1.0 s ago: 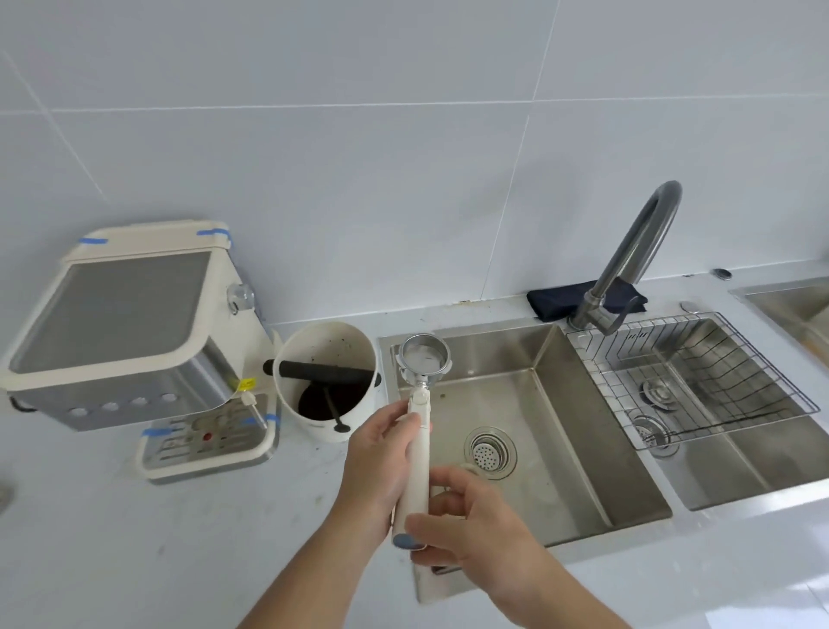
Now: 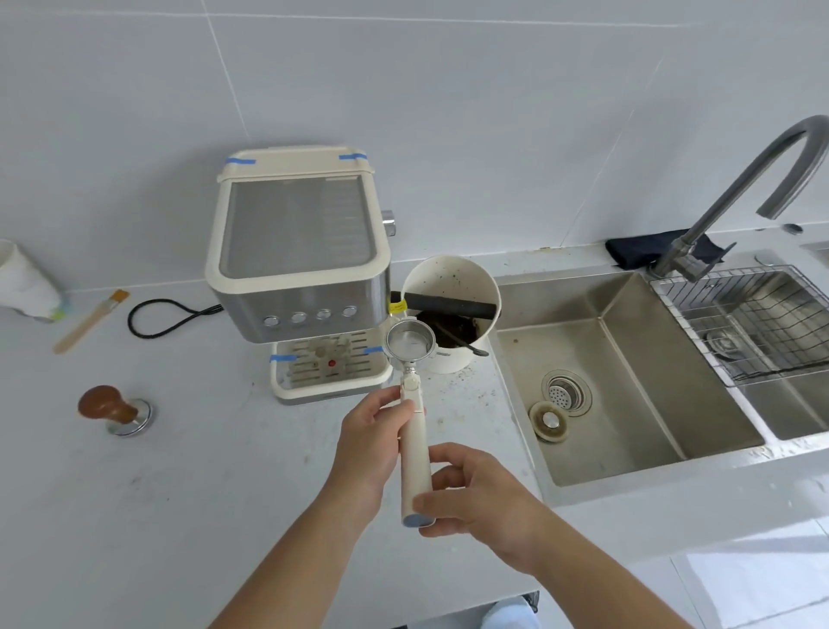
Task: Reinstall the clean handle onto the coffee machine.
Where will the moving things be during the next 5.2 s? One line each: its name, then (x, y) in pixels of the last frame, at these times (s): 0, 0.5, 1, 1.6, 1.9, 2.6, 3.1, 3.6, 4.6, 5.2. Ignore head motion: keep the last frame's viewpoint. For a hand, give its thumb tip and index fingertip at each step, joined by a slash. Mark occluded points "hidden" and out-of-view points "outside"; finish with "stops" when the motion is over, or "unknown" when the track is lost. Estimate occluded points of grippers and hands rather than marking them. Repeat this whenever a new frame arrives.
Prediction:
portafilter with cream handle: (413, 425) (367, 447) (327, 456) (314, 423) (315, 411) (300, 377) (285, 372) (271, 365) (298, 375) (281, 374)
left hand: (409, 404)/(414, 388) (370, 431)/(374, 416) (325, 440)/(326, 425) (247, 264)/(253, 251) (299, 235)/(302, 225) (311, 235)/(309, 213) stops
right hand: (412, 507)/(405, 462) (360, 514)/(361, 483) (325, 523)/(323, 491) (304, 485)/(303, 446) (305, 463)/(305, 426) (286, 417)/(286, 377) (257, 408)/(274, 370) (234, 387)/(258, 355) (267, 409)/(275, 369) (242, 401)/(266, 364)

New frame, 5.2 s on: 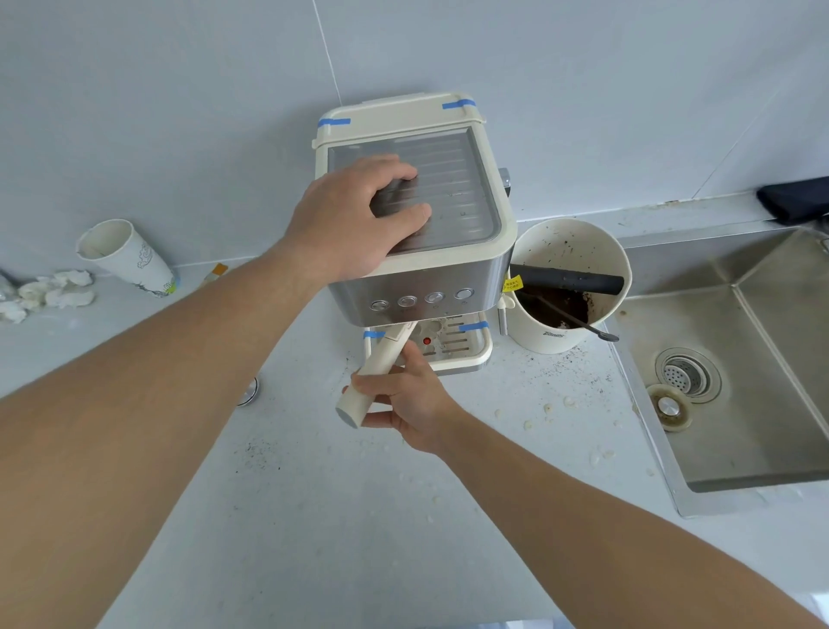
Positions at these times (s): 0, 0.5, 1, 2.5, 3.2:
portafilter with cream handle: (385, 357) (364, 345) (340, 337) (420, 359) (417, 371)
left hand: (424, 203)/(418, 172) (425, 203)/(418, 170) (426, 203)/(417, 170) (422, 209)/(414, 170) (394, 200)/(396, 227)
right hand: (349, 385)/(368, 345) (326, 365)/(353, 331) (308, 346)/(337, 320) (399, 384)/(395, 359) (504, 286)/(476, 288)

